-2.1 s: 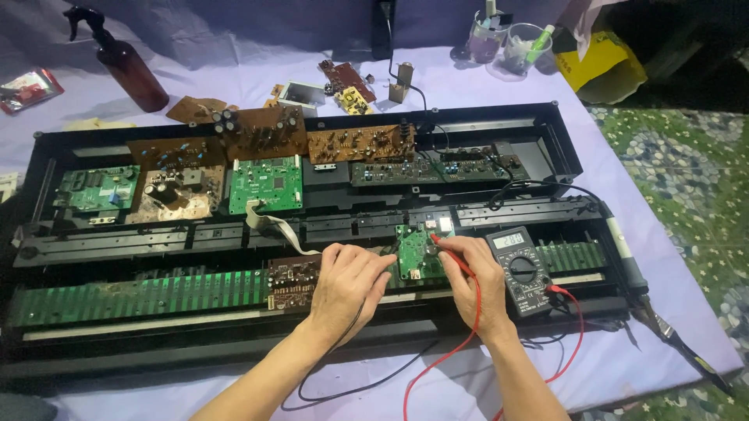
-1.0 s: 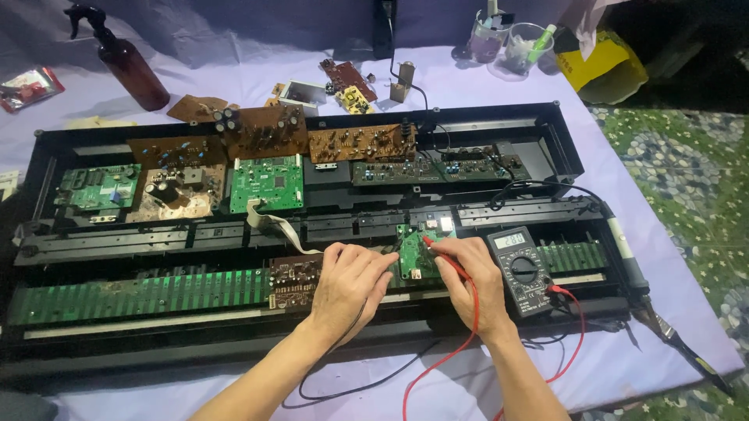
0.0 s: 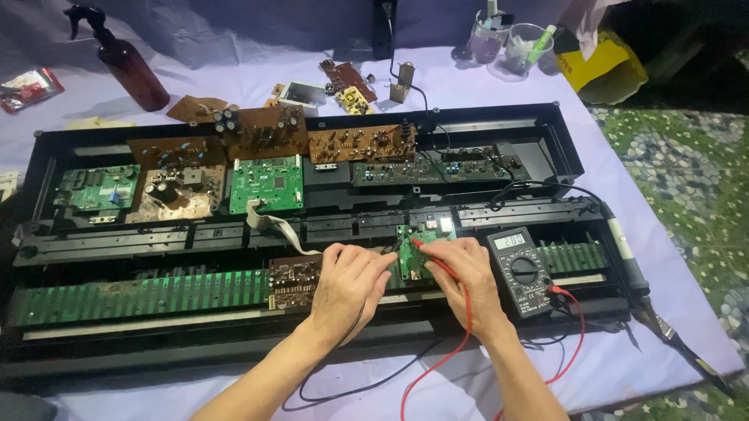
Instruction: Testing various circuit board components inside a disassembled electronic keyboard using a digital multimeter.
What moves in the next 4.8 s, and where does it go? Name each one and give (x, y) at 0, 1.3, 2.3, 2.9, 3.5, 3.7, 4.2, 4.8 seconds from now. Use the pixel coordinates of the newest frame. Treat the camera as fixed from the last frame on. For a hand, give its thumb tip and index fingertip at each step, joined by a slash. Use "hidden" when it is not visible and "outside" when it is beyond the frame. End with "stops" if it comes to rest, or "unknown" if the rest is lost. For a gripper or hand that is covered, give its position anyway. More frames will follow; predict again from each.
red multimeter probe: (433, 256) (432, 256) (457, 261) stops
right hand: (427, 263)/(420, 249) (428, 262)/(419, 248) (451, 254)/(442, 250) stops

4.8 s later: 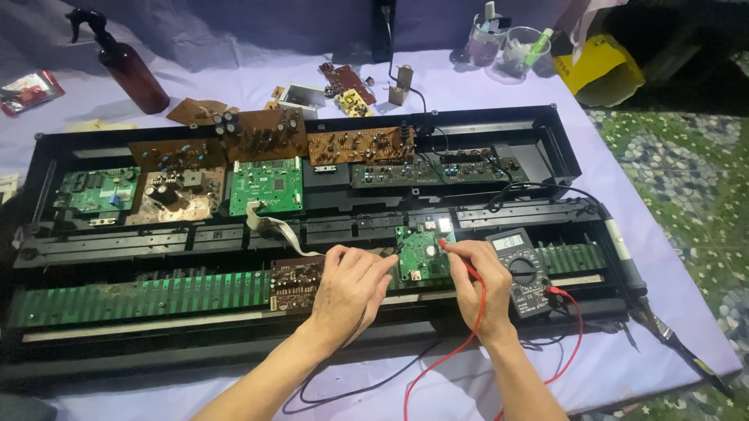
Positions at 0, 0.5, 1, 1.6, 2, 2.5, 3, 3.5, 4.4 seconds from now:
right hand: (451, 251)/(444, 248) (454, 250)/(447, 250) (454, 249)/(446, 249) (453, 250)/(444, 249) (456, 251)/(447, 250) (457, 250)/(448, 249) (456, 250)/(448, 249) (455, 251)/(446, 251) (443, 260)/(433, 259)

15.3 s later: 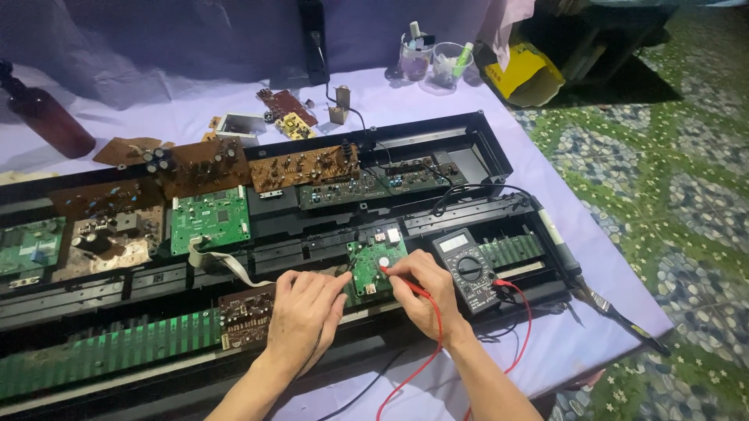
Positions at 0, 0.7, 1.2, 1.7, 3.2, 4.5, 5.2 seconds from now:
red multimeter probe: (405, 281) (404, 281) (404, 283) (417, 280) (415, 279) (418, 284) (422, 290)
black multimeter probe: (345, 269) (345, 269) (345, 269) (343, 271) (344, 270) (350, 288) (353, 293)
left hand: (342, 295)/(349, 277) (343, 294)/(348, 277) (343, 295)/(348, 278) (340, 296)/(347, 278) (341, 296)/(347, 278) (342, 301)/(346, 299) (342, 306)/(349, 305)
right hand: (394, 277)/(390, 279) (393, 276)/(389, 280) (394, 276)/(388, 280) (406, 270)/(400, 274) (407, 268)/(404, 273) (411, 273)/(406, 280) (409, 281)/(406, 288)

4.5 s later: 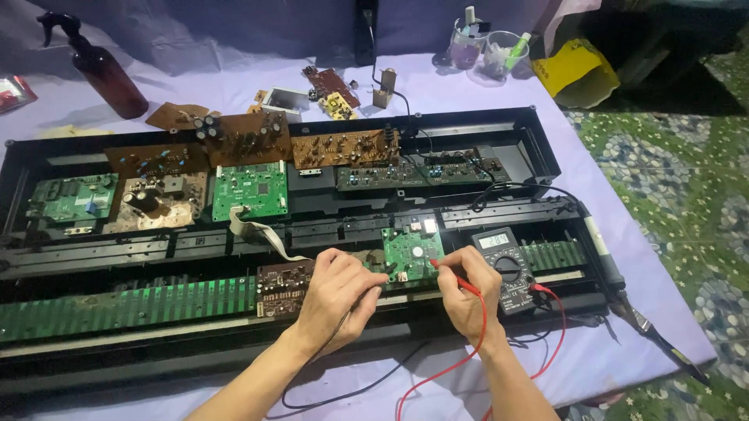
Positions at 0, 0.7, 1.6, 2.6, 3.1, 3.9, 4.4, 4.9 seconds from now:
right hand: (447, 265)/(442, 272) (447, 273)/(442, 280) (435, 271)/(432, 277) (431, 273)/(430, 280) (434, 270)/(430, 277) (432, 271)/(429, 276) (442, 270)/(440, 278) (434, 271)/(430, 276)

